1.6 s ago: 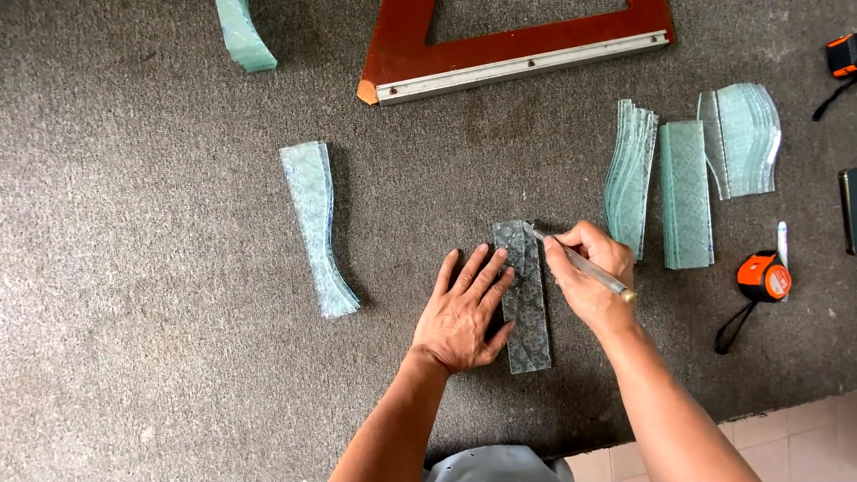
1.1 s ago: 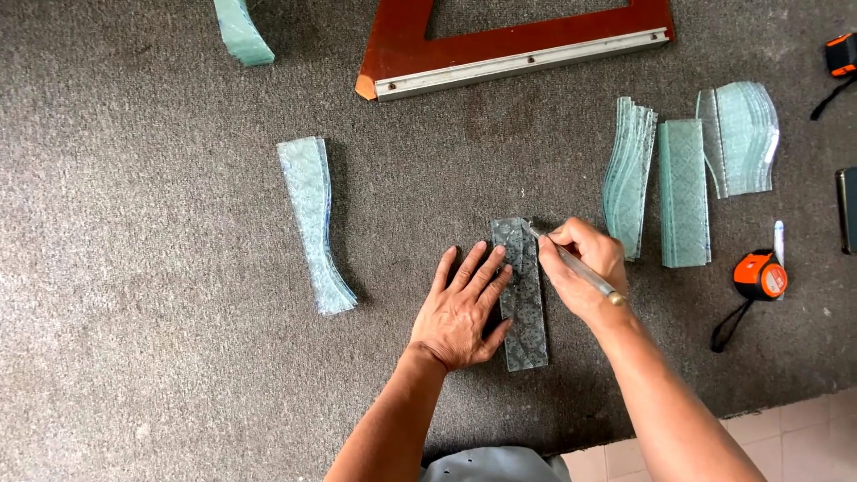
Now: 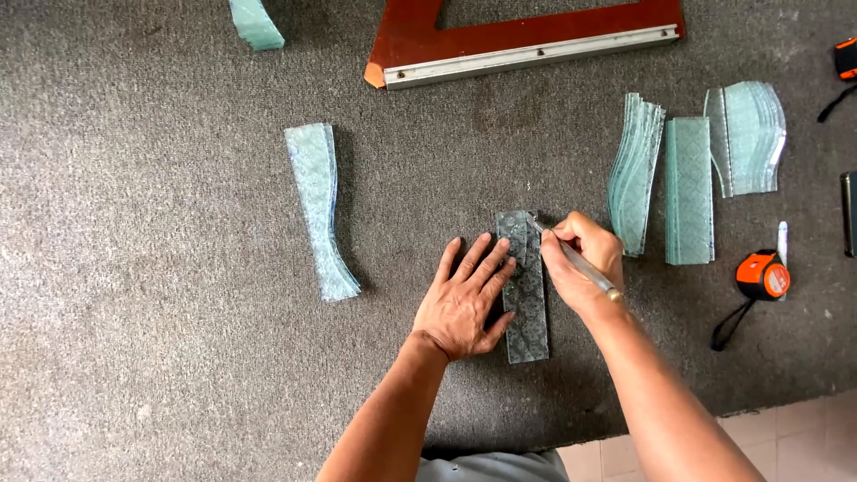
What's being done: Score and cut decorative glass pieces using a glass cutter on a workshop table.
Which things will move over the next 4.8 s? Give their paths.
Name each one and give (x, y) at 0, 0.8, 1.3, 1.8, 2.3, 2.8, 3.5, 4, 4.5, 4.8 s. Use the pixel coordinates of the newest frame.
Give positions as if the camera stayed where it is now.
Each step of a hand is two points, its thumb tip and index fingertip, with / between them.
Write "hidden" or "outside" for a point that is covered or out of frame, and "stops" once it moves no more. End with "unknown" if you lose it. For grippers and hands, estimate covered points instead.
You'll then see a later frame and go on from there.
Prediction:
pen-style glass cutter: (578, 261) (575, 281) (574, 304) (570, 328) (567, 356) (570, 377) (580, 396) (590, 412) (624, 379) (529, 333)
right hand: (545, 230)/(556, 242) (544, 248)/(553, 265) (544, 268)/(553, 283) (543, 288)/(550, 303) (538, 312)/(547, 329) (537, 333)/(549, 350) (546, 360)/(562, 372) (553, 380)/(570, 387) (581, 361)/(579, 362) (518, 338)/(538, 321)

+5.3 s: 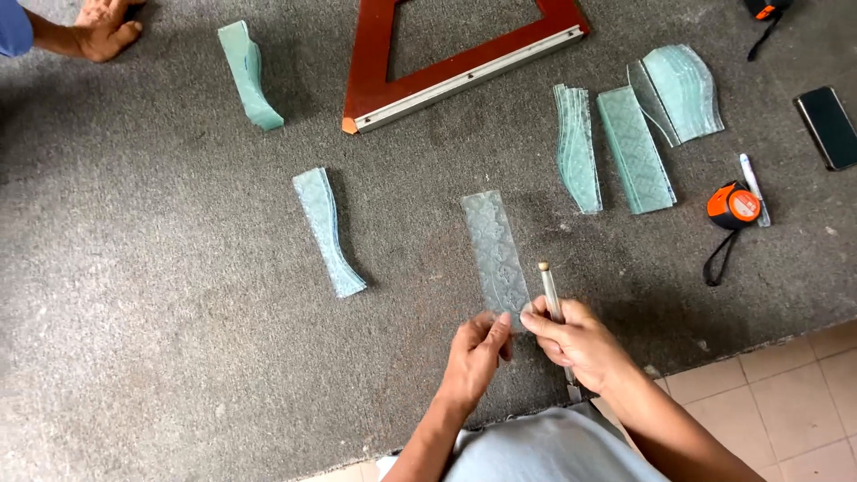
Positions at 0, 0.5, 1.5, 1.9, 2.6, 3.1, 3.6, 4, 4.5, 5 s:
pen-style glass cutter: (558, 325) (552, 338) (605, 222) (623, 198) (642, 173) (647, 174) (618, 310) (572, 314) (536, 288) (541, 287)
patterned glass strip: (498, 262) (506, 262) (313, 230) (332, 232) (304, 227) (299, 225) hidden hidden hidden hidden
curved glass offcut: hidden hidden (579, 154) (573, 135) (573, 135) (573, 135) hidden hidden hidden hidden
patterned glass strip: hidden hidden hidden hidden (611, 143) (610, 150) (592, 242) (530, 260) (494, 261) (496, 261)
left hand: (501, 314)/(505, 345) (498, 310)/(512, 347) (335, 282)/(350, 305) (346, 287)/(345, 321) (331, 264)/(299, 278) (318, 262)/(291, 265) (399, 243)/(380, 233) (525, 275)/(516, 267) (491, 264)/(477, 271) (490, 261)/(477, 269)
right hand: (527, 316)/(534, 321) (530, 321)/(539, 353) (581, 224)/(595, 247) (595, 199)/(620, 223) (605, 188)/(643, 180) (614, 197)/(641, 188) (606, 295)/(585, 279) (535, 325)/(561, 306) (516, 293)/(534, 295) (519, 296)/(530, 295)

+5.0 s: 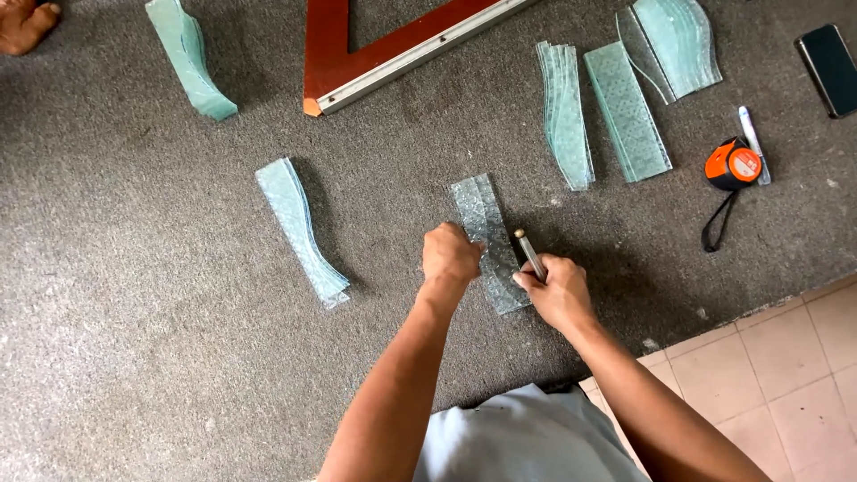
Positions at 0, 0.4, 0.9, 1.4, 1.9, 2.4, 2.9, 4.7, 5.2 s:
pen-style glass cutter: (538, 268) (543, 265) (547, 265) (548, 265) (629, 251) (607, 265) (540, 196) (534, 198) (535, 207)
left hand: (484, 244)/(470, 253) (484, 245)/(470, 251) (487, 245)/(472, 253) (487, 247)/(474, 258) (475, 255)/(459, 230) (495, 268)/(476, 213) stops
right hand: (516, 278)/(527, 276) (518, 273)/(528, 273) (521, 273)/(530, 274) (521, 273)/(533, 273) (607, 233)/(589, 248) (573, 255)/(580, 249) (504, 183)/(510, 189) (500, 183)/(508, 190) (500, 188)/(511, 194)

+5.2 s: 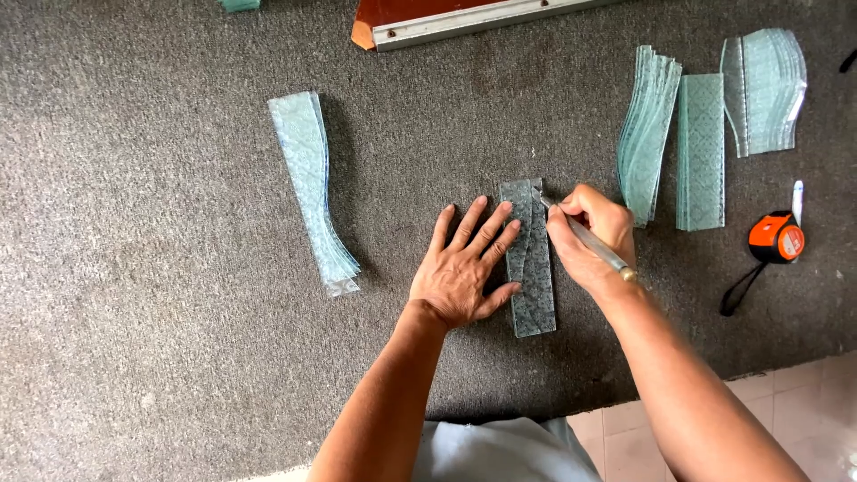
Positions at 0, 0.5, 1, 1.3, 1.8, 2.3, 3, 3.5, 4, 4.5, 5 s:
pen-style glass cutter: (589, 238) (586, 258) (584, 285) (580, 302) (573, 324) (575, 341) (597, 369) (632, 348) (525, 294) (597, 324) (618, 328)
patterned glass strip: (529, 257) (529, 255) (529, 252) (529, 254) (528, 252) (528, 252) (529, 248) (535, 251) (484, 246) (544, 257) (583, 262)
left hand: (519, 287)/(516, 218) (521, 286)/(518, 217) (521, 286)/(519, 216) (519, 287)/(519, 214) (516, 286)/(517, 213) (516, 283)/(516, 211) (513, 279)/(518, 207) (505, 271)/(495, 223) (469, 308)/(457, 291) (534, 319)/(541, 345) (567, 326)/(579, 358)
right hand: (554, 204)/(566, 215) (555, 224)/(565, 238) (553, 248)/(562, 262) (552, 261)/(560, 273) (547, 286)/(555, 300) (546, 302)/(559, 319) (563, 339)/(581, 346) (596, 335)/(589, 329) (493, 297)/(501, 296) (566, 313)/(569, 334) (591, 323)/(598, 350)

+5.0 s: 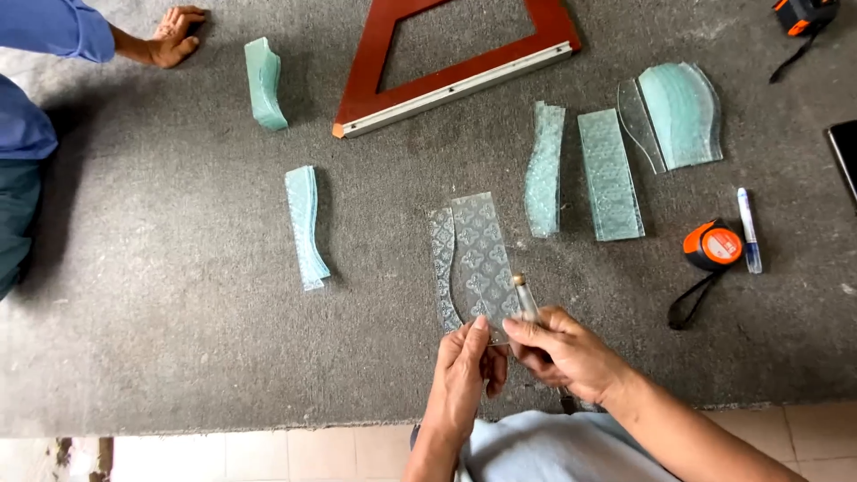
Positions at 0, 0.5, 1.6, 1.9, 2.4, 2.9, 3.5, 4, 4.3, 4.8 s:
pen-style glass cutter: (542, 335) (536, 334) (567, 242) (604, 283) (597, 325) (614, 323) (584, 328) (636, 246) (627, 206) (605, 323)
patterned glass strip: (483, 269) (478, 269) (380, 322) (372, 297) (301, 224) (298, 220) (298, 215) hidden hidden hidden
curved glass offcut: hidden hidden (537, 188) (556, 172) (556, 172) (556, 172) hidden hidden hidden hidden
patterned glass strip: hidden hidden (607, 179) (607, 179) (607, 179) (607, 179) (607, 179) (607, 179) (600, 173) (593, 239)
left hand: (478, 322)/(499, 356) (473, 322)/(494, 349) (405, 378)/(416, 379) (393, 353)/(415, 370) (307, 264)/(326, 286) (319, 216)/(275, 220) (308, 202)/(255, 145) (337, 241)/(297, 200) (411, 350)/(398, 316) (493, 296)/(487, 274)
right hand: (514, 328)/(525, 355) (512, 322)/(520, 350) (535, 233)/(550, 262) (570, 286)/(593, 303) (577, 321)/(592, 331) (587, 319)/(606, 337) (562, 315)/(579, 339) (592, 243)/(637, 244) (587, 221)/(629, 218) (615, 297)/(573, 285)

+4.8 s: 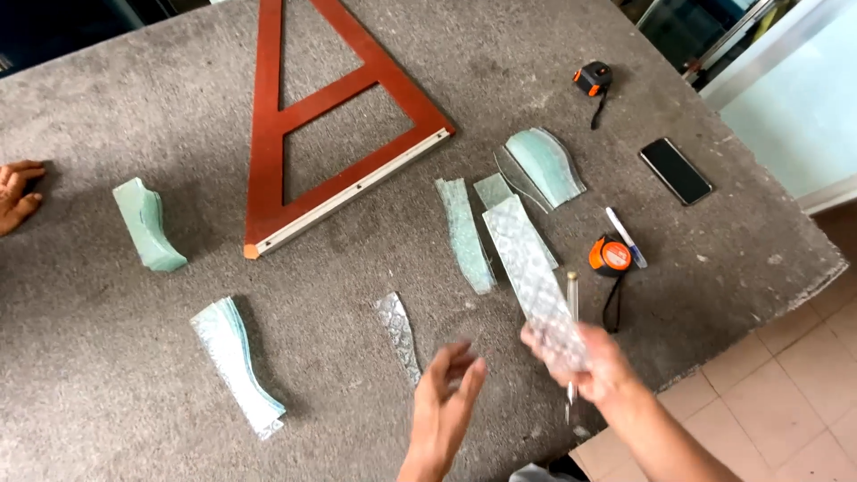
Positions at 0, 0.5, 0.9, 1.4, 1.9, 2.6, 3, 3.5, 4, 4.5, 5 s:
pen-style glass cutter: (572, 345) (558, 413) (533, 396) (690, 399) outside (824, 261) (770, 283) (714, 289) (645, 297) (556, 307) (535, 315)
patterned glass strip: (534, 281) (529, 345) (478, 357) (433, 348) hidden hidden hidden (514, 310) (514, 310) (502, 311) (485, 318)
left hand: (480, 362)/(462, 343) (512, 342)/(509, 340) (482, 371)/(487, 366) (417, 345)/(396, 352) (529, 388)/(524, 384) (820, 213)/(808, 172) outside/(846, 196) outside (574, 365)/(575, 347) (509, 346)/(468, 283) (495, 350)/(454, 294)
right hand: (571, 321)/(533, 322) (588, 387)/(518, 387) (509, 420)/(520, 393) (659, 399)/(668, 410) outside (826, 262)/(814, 256) (767, 280)/(753, 275) (785, 357)/(771, 352) unknown

